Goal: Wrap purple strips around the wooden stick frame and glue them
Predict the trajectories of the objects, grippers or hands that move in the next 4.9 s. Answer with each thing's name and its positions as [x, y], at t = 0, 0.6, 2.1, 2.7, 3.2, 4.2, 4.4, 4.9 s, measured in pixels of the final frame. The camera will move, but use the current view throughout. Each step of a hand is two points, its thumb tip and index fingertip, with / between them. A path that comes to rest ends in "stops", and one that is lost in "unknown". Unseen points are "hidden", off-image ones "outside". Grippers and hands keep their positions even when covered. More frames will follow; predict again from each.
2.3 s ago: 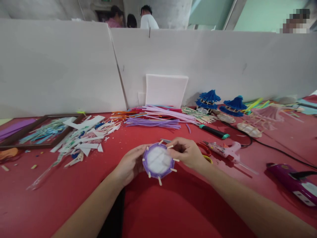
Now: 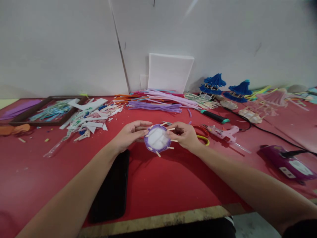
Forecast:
left hand: [150, 132]/[152, 125] [147, 126]/[146, 125] [149, 130]/[146, 125] [150, 135]/[147, 128] [142, 128]/[144, 127] [141, 123]/[140, 120] [136, 121]/[138, 118] [127, 115]/[126, 114]

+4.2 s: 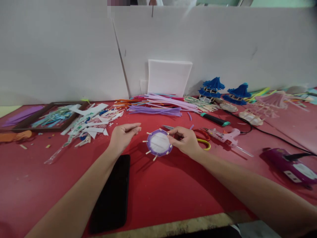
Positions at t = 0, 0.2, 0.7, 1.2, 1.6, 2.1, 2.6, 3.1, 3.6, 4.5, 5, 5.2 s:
round white and purple frame with wooden sticks: [159, 143] [160, 143] [160, 143] [160, 142] [161, 140] [161, 138] [166, 128] [162, 134] [157, 152] [151, 158] [163, 129] [160, 130]
left hand: [141, 128]/[141, 124] [137, 125]/[138, 123] [128, 120]/[127, 119] [124, 119]/[125, 119] [122, 123]/[125, 127] [123, 121]/[126, 129] [138, 134]/[132, 122] [142, 119]/[146, 118] [155, 137]/[161, 134] [158, 147]/[159, 146] [141, 119]/[154, 124] [173, 146]/[148, 126]
right hand: [168, 137]/[167, 136] [168, 137]/[167, 136] [168, 136]/[167, 136] [169, 136]/[169, 135] [170, 134]/[171, 134] [171, 133]/[172, 132] [176, 124]/[178, 124] [173, 129]/[175, 128] [166, 143]/[163, 142] [163, 151]/[158, 147] [174, 125]/[174, 125] [172, 127]/[173, 127]

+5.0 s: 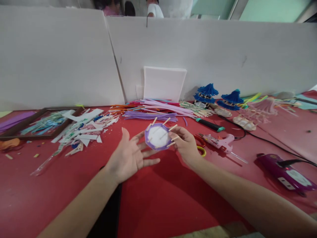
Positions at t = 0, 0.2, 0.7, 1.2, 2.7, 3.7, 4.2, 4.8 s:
round white and purple frame with wooden sticks: [158, 136] [154, 138] [144, 137] [145, 135] [147, 137] [156, 127] [147, 136] [142, 133]
left hand: [134, 128]/[149, 131] [167, 156]/[143, 133] [153, 145]/[135, 129] [155, 145]/[138, 127] [153, 150]/[148, 136] [107, 123]/[107, 131] [153, 145]/[138, 129] [148, 143]/[128, 128]
right hand: [168, 133]/[169, 132] [167, 135]/[168, 134] [161, 146]/[158, 138] [162, 145]/[159, 141] [159, 152]/[152, 146] [166, 138]/[165, 131] [158, 152]/[153, 142] [160, 148]/[155, 142]

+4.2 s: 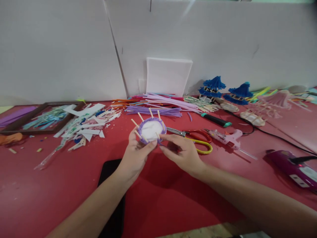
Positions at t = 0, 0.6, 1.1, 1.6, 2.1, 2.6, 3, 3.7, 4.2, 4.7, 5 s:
round white and purple frame with wooden sticks: [151, 130] [146, 128] [143, 128] stops
left hand: [157, 140]/[141, 124] [152, 138]/[131, 122] [151, 138]/[130, 124] [149, 137]/[129, 124] [149, 137]/[129, 123] [150, 137]/[129, 124] stops
right hand: [162, 147]/[157, 137] [164, 143]/[160, 137] [165, 138]/[163, 137] [169, 135]/[166, 130] [176, 131]/[173, 133] [170, 131]/[174, 137] [169, 135]/[171, 136] [169, 137]/[171, 138] [170, 136]/[168, 135] [170, 135]/[173, 136] [170, 137]/[171, 137]

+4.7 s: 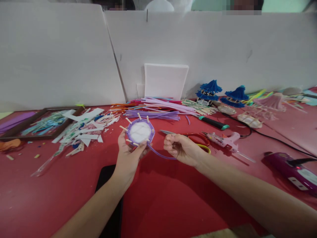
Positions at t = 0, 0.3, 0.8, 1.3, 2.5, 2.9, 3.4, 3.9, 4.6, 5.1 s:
round white and purple frame with wooden sticks: [140, 132] [140, 132] [140, 132] [141, 132] [141, 133] [140, 132] [145, 136] [146, 142] [148, 139] [153, 139]
left hand: [148, 142]/[129, 129] [148, 141]/[130, 129] [148, 141]/[130, 129] [148, 141]/[130, 129] [148, 141]/[131, 129] [147, 141]/[129, 129] [150, 143]/[135, 131] [149, 147]/[141, 137] [153, 147]/[139, 134] [157, 148]/[142, 135]
right hand: [168, 139]/[171, 140] [168, 141]/[169, 142] [168, 141]/[168, 140] [168, 144]/[170, 144] [168, 148]/[167, 143] [169, 141]/[174, 145] [166, 122]/[172, 128] [82, 109]/[87, 103] [161, 159]/[161, 155] [172, 153]/[163, 152]

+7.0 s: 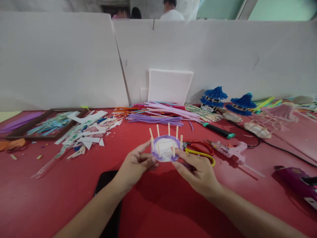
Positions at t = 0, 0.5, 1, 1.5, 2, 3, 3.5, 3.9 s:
round white and purple frame with wooden sticks: [166, 148] [170, 142] [164, 150] [160, 150] [159, 147] [161, 143] [159, 145] [154, 144]
left hand: [159, 158]/[153, 142] [125, 133]/[120, 126] [167, 166]/[153, 137] [165, 165]/[151, 135] [166, 163]/[146, 132] [166, 164]/[162, 152] [164, 162]/[157, 148] [161, 157]/[152, 152]
right hand: [176, 162]/[169, 152] [178, 161]/[172, 149] [172, 168]/[164, 158] [170, 169]/[161, 159] [172, 166]/[163, 158] [174, 163]/[165, 155] [171, 168]/[162, 160] [173, 166]/[165, 158]

